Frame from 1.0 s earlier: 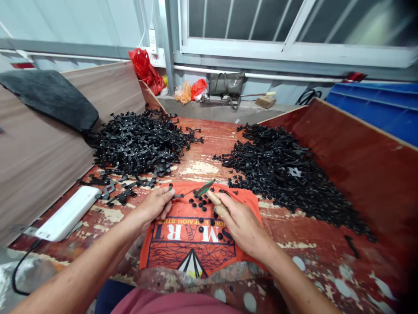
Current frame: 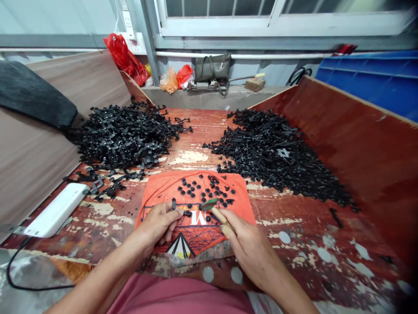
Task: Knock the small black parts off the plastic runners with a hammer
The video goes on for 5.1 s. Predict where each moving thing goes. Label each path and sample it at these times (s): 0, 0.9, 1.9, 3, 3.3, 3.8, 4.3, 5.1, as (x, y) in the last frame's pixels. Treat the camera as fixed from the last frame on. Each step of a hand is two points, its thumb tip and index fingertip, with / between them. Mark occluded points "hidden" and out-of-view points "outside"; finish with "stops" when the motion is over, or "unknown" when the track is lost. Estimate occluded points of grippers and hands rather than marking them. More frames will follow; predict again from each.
small hammer with green head and wooden handle: (216, 212) (208, 212) (205, 209) (209, 212) (201, 214) (216, 207) (175, 217) (198, 209)
black branched plastic runner: (176, 214) (178, 212) (179, 215) (179, 214) (179, 213) (175, 211) (170, 208) (163, 204)
right hand: (225, 224)/(212, 208) (219, 225)/(206, 203) (218, 225)/(205, 201) (220, 228)/(207, 203) (213, 229)/(199, 208) (220, 219)/(214, 217) (183, 215)/(182, 216) (210, 220)/(195, 204)

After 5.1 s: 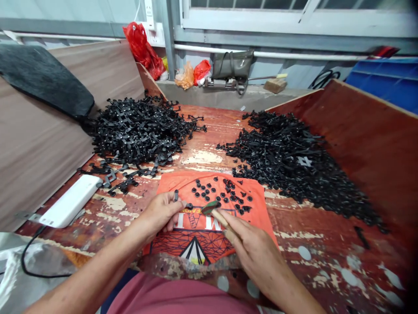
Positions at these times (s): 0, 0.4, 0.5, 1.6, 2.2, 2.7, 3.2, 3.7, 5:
small hammer with green head and wooden handle: (217, 215) (217, 216) (213, 209) (198, 208) (231, 219) (227, 229) (228, 228) (227, 208) (218, 210)
black branched plastic runner: (179, 206) (180, 206) (180, 205) (180, 205) (187, 219) (198, 219) stops
left hand: (189, 201)/(180, 209) (191, 202)/(180, 208) (193, 202)/(181, 208) (188, 201)/(180, 209) (190, 201)/(184, 216) (200, 208)/(192, 222) (198, 209)/(190, 220) (198, 206)/(190, 218) (201, 205)/(189, 220)
right hand: (229, 229)/(214, 209) (228, 228)/(213, 209) (224, 224)/(211, 202) (212, 220)/(197, 198) (241, 235)/(229, 210) (239, 245)/(225, 222) (240, 245)/(226, 221) (238, 223)/(225, 199) (229, 224)/(217, 202)

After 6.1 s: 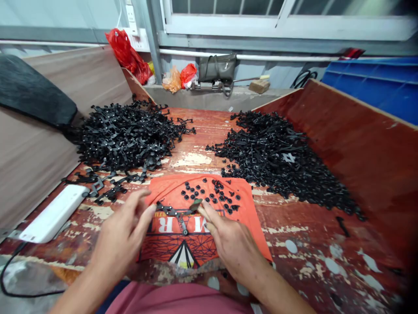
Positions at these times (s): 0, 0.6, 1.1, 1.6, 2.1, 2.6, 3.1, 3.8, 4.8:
small hammer with green head and wooden handle: (201, 211) (203, 222) (210, 220) (207, 222) (205, 222) (206, 198) (202, 188) (182, 196) (198, 208)
black branched plastic runner: (176, 215) (176, 201) (173, 211) (168, 199) (177, 199) (176, 200) (167, 198) (141, 212) (171, 215)
left hand: (160, 209)/(157, 197) (184, 199)/(175, 177) (178, 206)/(173, 197) (175, 186)/(172, 192) (181, 187)/(179, 194) (179, 186)/(178, 194) (172, 185)/(168, 189) (144, 197)/(141, 202) (173, 201)/(173, 205)
right hand: (211, 223)/(201, 199) (215, 234)/(202, 212) (218, 230)/(207, 208) (216, 235)/(206, 214) (215, 236)/(204, 214) (214, 209)/(204, 189) (207, 196)/(200, 186) (186, 197)/(185, 198) (209, 219)/(195, 200)

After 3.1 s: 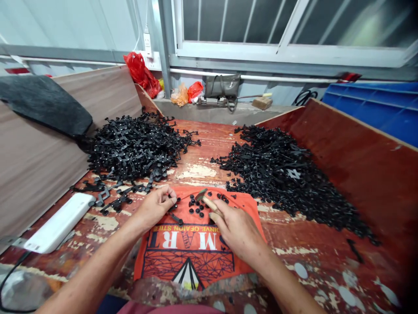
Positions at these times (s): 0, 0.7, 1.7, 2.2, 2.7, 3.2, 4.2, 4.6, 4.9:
small hammer with green head and wooden handle: (208, 202) (187, 210) (203, 224) (202, 217) (192, 214) (197, 210) (200, 204) (198, 208) (204, 203)
black branched plastic runner: (172, 212) (148, 226) (176, 230) (177, 230) (176, 232) (174, 232) stops
left hand: (178, 199)/(173, 202) (151, 210)/(146, 214) (178, 214)/(177, 219) (179, 213)/(177, 219) (176, 217)/(179, 216) (174, 216)/(174, 219) (174, 214)/(173, 219) (174, 215)/(174, 219) (174, 213)/(170, 214)
right hand: (213, 211)/(205, 200) (192, 211)/(190, 212) (214, 236)/(201, 215) (213, 230)/(200, 210) (201, 227)/(189, 207) (208, 223)/(196, 200) (206, 218)/(197, 194) (200, 224)/(190, 201) (203, 214)/(198, 204)

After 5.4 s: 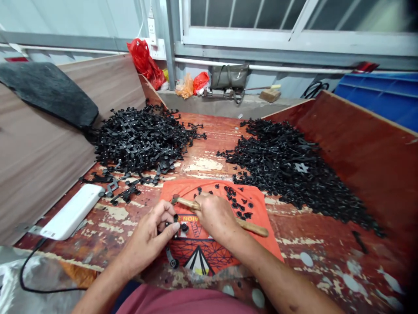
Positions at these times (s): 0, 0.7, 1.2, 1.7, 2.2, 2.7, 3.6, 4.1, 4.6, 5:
small hammer with green head and wooden handle: (195, 206) (206, 235) (220, 252) (220, 254) (219, 252) (216, 207) (203, 207) (273, 170) (306, 153) (288, 185)
black branched plastic runner: (172, 235) (190, 216) (184, 213) (188, 215) (188, 215) (188, 212) (190, 213) hidden hidden hidden
left hand: (179, 222)/(176, 220) (192, 217)/(190, 202) (192, 204)/(186, 205) (197, 205)/(192, 206) (197, 205)/(191, 207) (196, 204)/(189, 204) (196, 207)/(189, 208) unknown
right hand: (197, 205)/(200, 209) (210, 227)/(200, 224) (224, 260)/(212, 253) (222, 262)/(208, 250) (222, 261)/(209, 253) (227, 223)/(215, 197) (213, 219)/(201, 197) (276, 176)/(273, 181) (300, 158)/(298, 162) (268, 183)/(265, 182)

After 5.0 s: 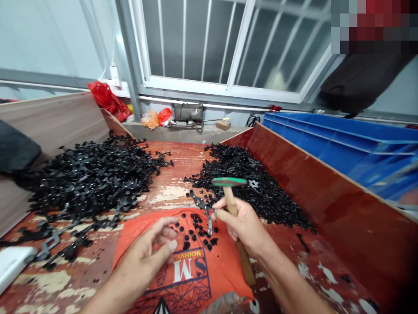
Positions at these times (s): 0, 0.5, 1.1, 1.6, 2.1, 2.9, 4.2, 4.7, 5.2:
small hammer with green head and wooden handle: (231, 208) (188, 243) (197, 267) (195, 269) (194, 269) (186, 244) (193, 235) (200, 248) (200, 247)
black branched plastic runner: (205, 208) (164, 261) (151, 258) (151, 256) (151, 255) (151, 259) (143, 254) (152, 243) (160, 243)
left hand: (177, 240)/(179, 223) (175, 252)/(173, 248) (158, 250)/(148, 253) (163, 246)/(147, 250) (161, 245)/(147, 250) (162, 248)/(149, 255) (150, 239)/(150, 226) (158, 224)/(151, 228) (162, 225)/(160, 231)
right hand: (216, 209)/(216, 207) (187, 255)/(182, 242) (204, 280)/(190, 267) (201, 281)/(189, 269) (203, 282)/(190, 270) (195, 258)/(182, 233) (197, 248)/(188, 234) (205, 259)/(197, 247) (206, 257)/(197, 244)

